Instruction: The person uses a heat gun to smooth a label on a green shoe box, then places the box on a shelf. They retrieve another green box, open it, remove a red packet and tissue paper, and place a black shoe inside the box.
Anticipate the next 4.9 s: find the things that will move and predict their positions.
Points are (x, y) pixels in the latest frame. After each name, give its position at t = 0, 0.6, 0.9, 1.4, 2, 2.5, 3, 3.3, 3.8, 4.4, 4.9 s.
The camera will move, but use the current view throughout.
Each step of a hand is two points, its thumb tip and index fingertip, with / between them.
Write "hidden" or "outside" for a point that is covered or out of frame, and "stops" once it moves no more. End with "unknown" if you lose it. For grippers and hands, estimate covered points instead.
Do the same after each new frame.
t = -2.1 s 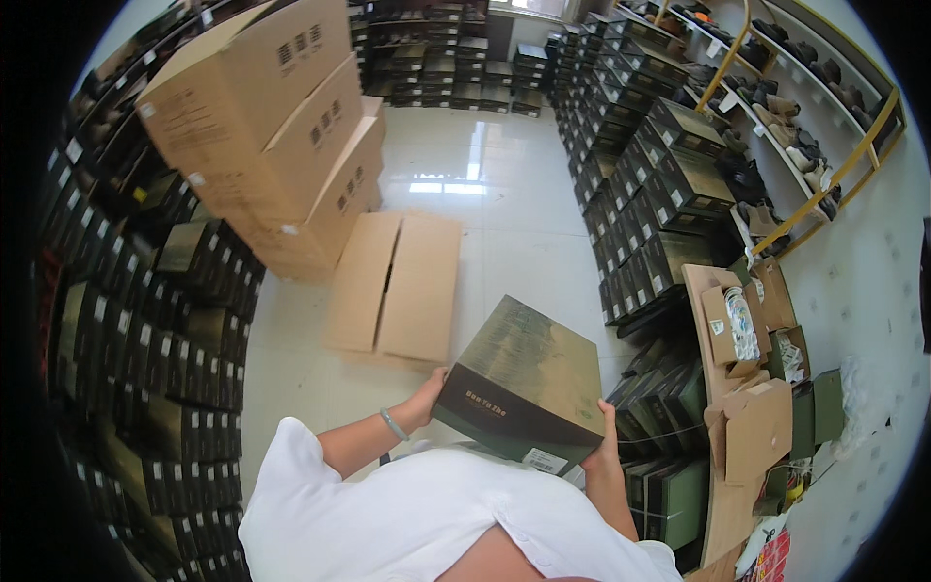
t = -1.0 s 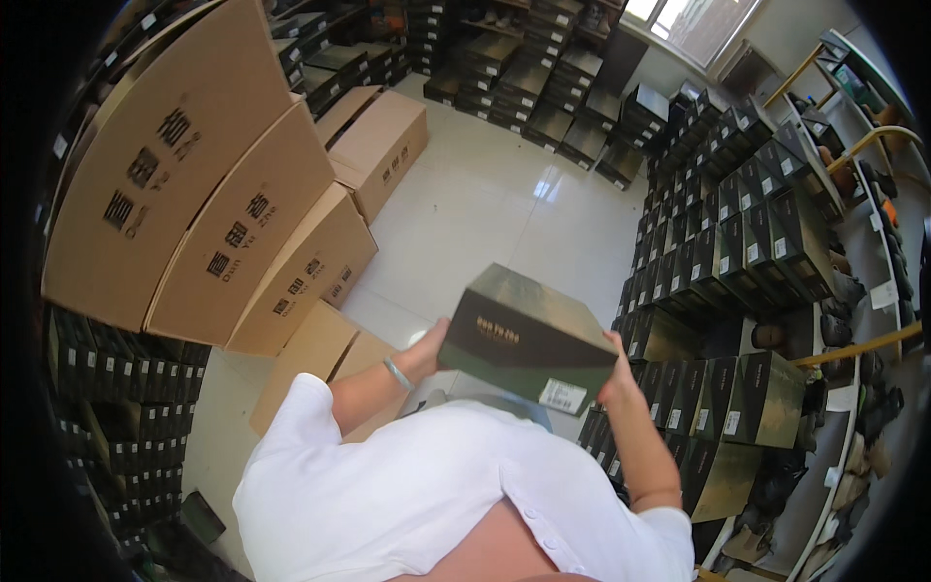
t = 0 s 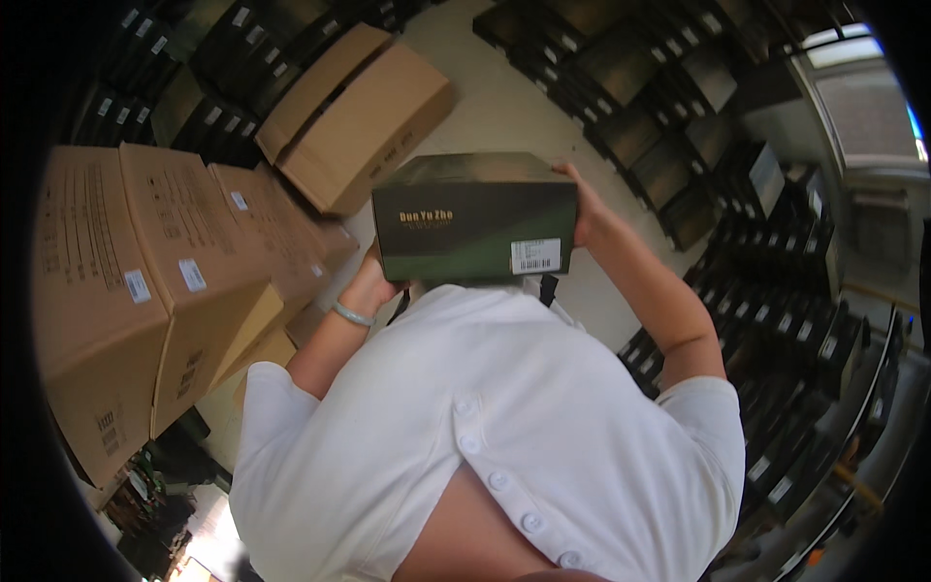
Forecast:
green shoe box with small barcode sticker: (474, 218) (513, 9) outside outside outside (447, 7) outside outside outside outside outside
left hand: (401, 220)/(420, 231) (445, 63)/(466, 62) (460, 17)/(476, 19) (443, 16)/(458, 20) (475, 46)/(491, 48) (473, 39)/(488, 41) outside outside (454, 55)/(460, 64) (504, 97)/(509, 106) (484, 233)/(483, 252)
right hand: (552, 163)/(529, 188) (549, 0)/(533, 20) outside outside outside outside outside outside outside outside (399, 52)/(404, 50)

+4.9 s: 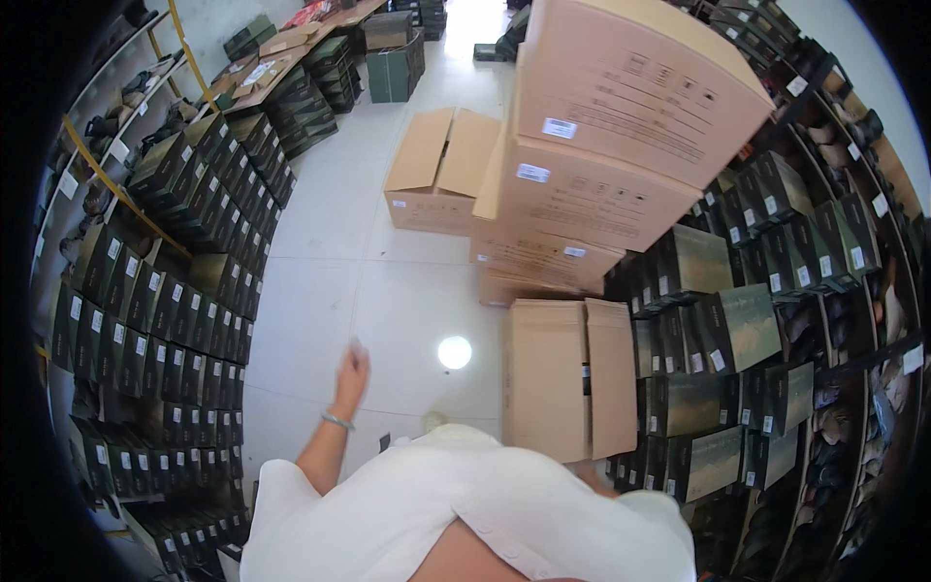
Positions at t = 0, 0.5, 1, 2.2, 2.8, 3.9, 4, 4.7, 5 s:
right hand: (577, 456)/(577, 461) (459, 303)/(461, 301) (446, 214)/(452, 216) (423, 130)/(424, 134) (456, 81)/(459, 87) (466, 25)/(467, 28) (462, 25)/(463, 27) (452, 17)/(453, 19) (430, 17)/(430, 19)

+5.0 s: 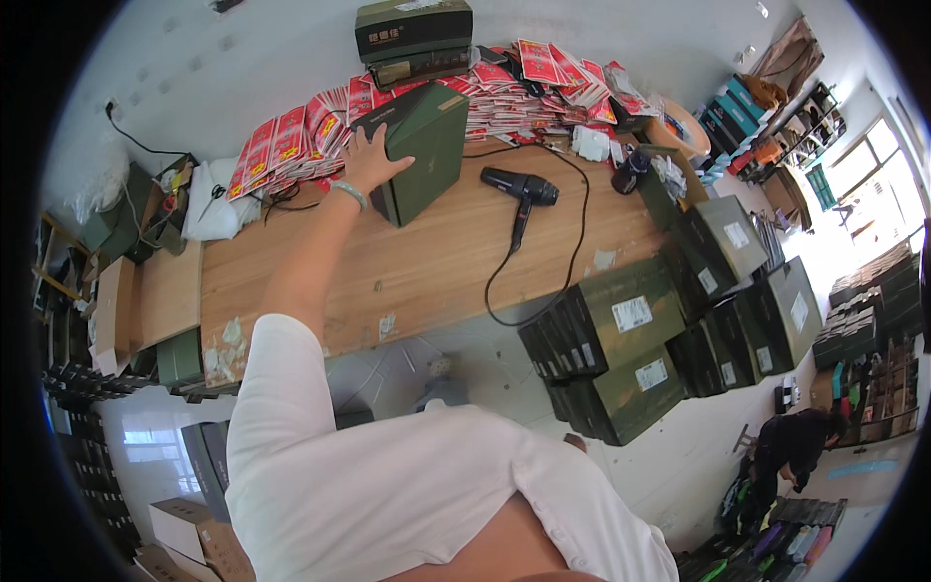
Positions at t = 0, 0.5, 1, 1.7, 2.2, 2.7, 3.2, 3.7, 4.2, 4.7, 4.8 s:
green shoe box with plain green base: (416, 150) (417, 154) (367, 333) outside outside outside outside hidden hidden hidden hidden
empty green shoe box: (247, 455) (247, 455) (247, 455) (247, 455) (247, 455) (247, 455) (247, 455) (248, 448) (263, 447) (276, 416) (265, 362)
left hand: (411, 163)/(380, 123) (408, 162)/(392, 115) (422, 408)/(346, 407) outside outside (509, 580)/(516, 580) outside (263, 488)/(229, 490) (288, 497)/(247, 485) (290, 493)/(240, 475) (293, 457)/(242, 439)
right hand: (564, 438)/(561, 439) (547, 360)/(546, 359) (531, 360)/(527, 356) (436, 465)/(433, 460) (431, 495)/(426, 489) (449, 480)/(442, 475) (416, 405)/(416, 403) (460, 437)/(468, 437) (516, 476)/(518, 470) (501, 442)/(503, 435) (523, 429)/(521, 422)

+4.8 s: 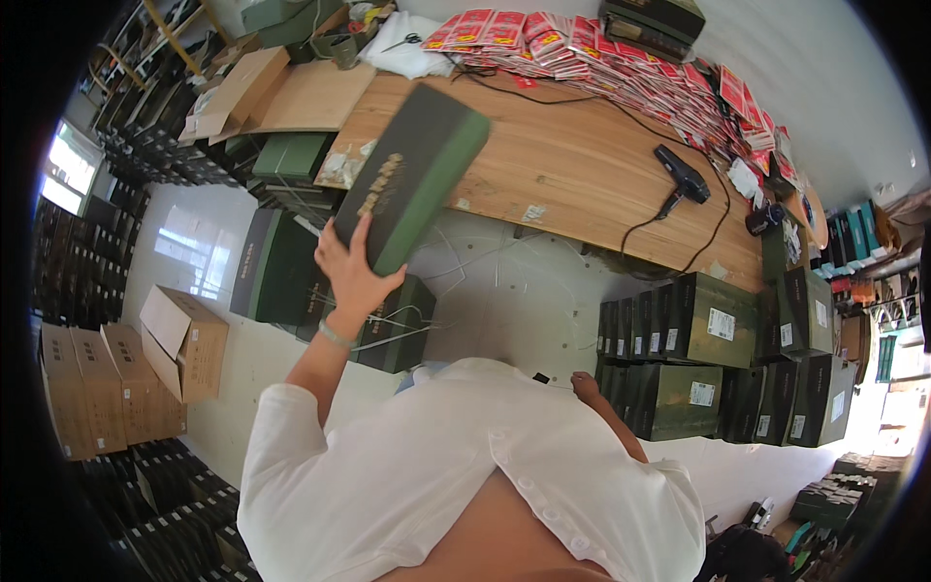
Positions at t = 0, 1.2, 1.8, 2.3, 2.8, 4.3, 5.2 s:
empty green shoe box: (410, 175) (502, 178) (492, 141) (490, 128) (469, 128) (434, 107) (434, 107)
left hand: (397, 264)/(366, 213) (418, 161)/(431, 180) (419, 150)/(418, 151) (418, 162)/(413, 159) (396, 170)/(390, 164) (564, 215)/(568, 195) (686, 271)/(665, 281)
right hand: (569, 377)/(570, 370) (571, 208)/(557, 213) (587, 148)/(578, 146) (505, 101)/(526, 84) (482, 119)/(494, 103) (678, 349)/(658, 355) (675, 392)/(661, 380)

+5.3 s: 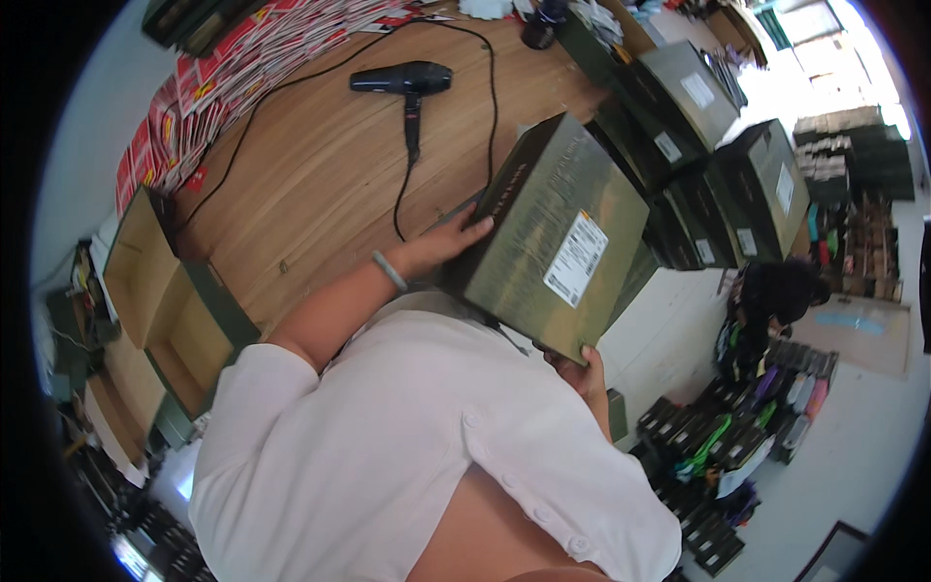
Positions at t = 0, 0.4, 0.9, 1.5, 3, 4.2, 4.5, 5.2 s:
green shoe box with white shipping label: (556, 240) (431, 155) (125, 221) (211, 191) (239, 190) (257, 169) stops
white patterned tissue paper: hidden hidden hidden hidden (246, 187) (246, 199) (226, 190) (283, 194)
left hand: (493, 221)/(487, 203) (334, 258)/(339, 160) (181, 274)/(205, 230) (217, 272)/(244, 244) (168, 256)/(184, 237) (208, 261)/(206, 243) (185, 281)/(181, 274) (267, 282)/(265, 262)
right hand: (585, 350)/(563, 323) (559, 306)/(541, 258) (250, 307)/(234, 192) (277, 152)/(298, 105) (353, 71)/(340, 92) (287, 204)/(262, 199) (261, 124)/(249, 116) (364, 200)/(345, 199)

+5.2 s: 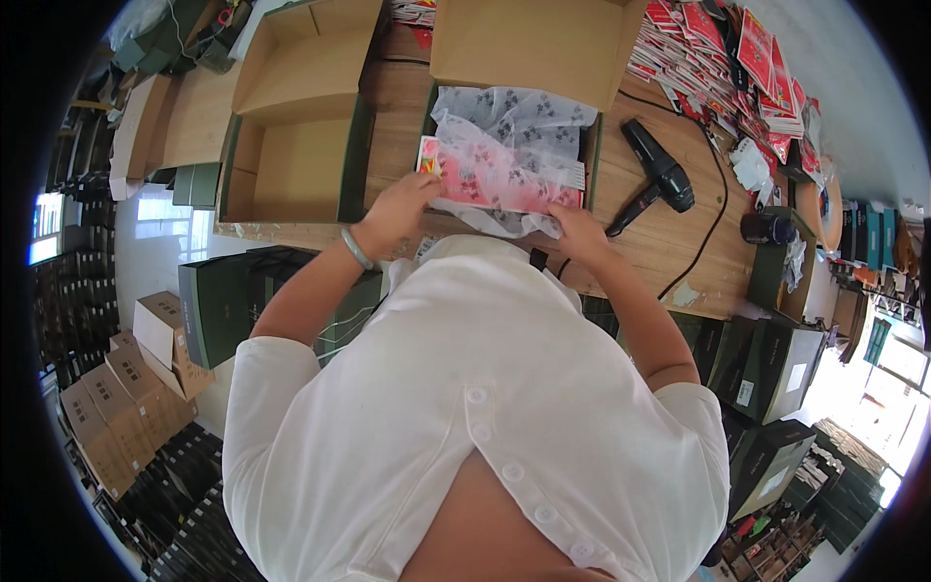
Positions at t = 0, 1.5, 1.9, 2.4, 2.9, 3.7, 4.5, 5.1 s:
white patterned tissue paper: (509, 154) (506, 154) (509, 153) (484, 146) (243, 98) (300, 129) (315, 125) (315, 125)
red packet: (500, 178) (500, 178) (500, 178) (500, 178) (499, 170) (651, 112) (666, 240) (666, 247)
left hand: (424, 204)/(442, 189) (474, 230)/(463, 220) (443, 168)/(432, 153) (420, 99)/(422, 102) (173, 191)/(176, 195) (214, 201)/(218, 203) (488, 152)/(490, 99) (499, 144)/(495, 109)
right hand: (561, 233)/(549, 214) (527, 227)/(538, 229) (558, 196)/(570, 178) (518, 197)/(561, 142) (515, 217)/(527, 165) (643, 143)/(645, 135) (656, 232)/(682, 237) (531, 229)/(529, 167)

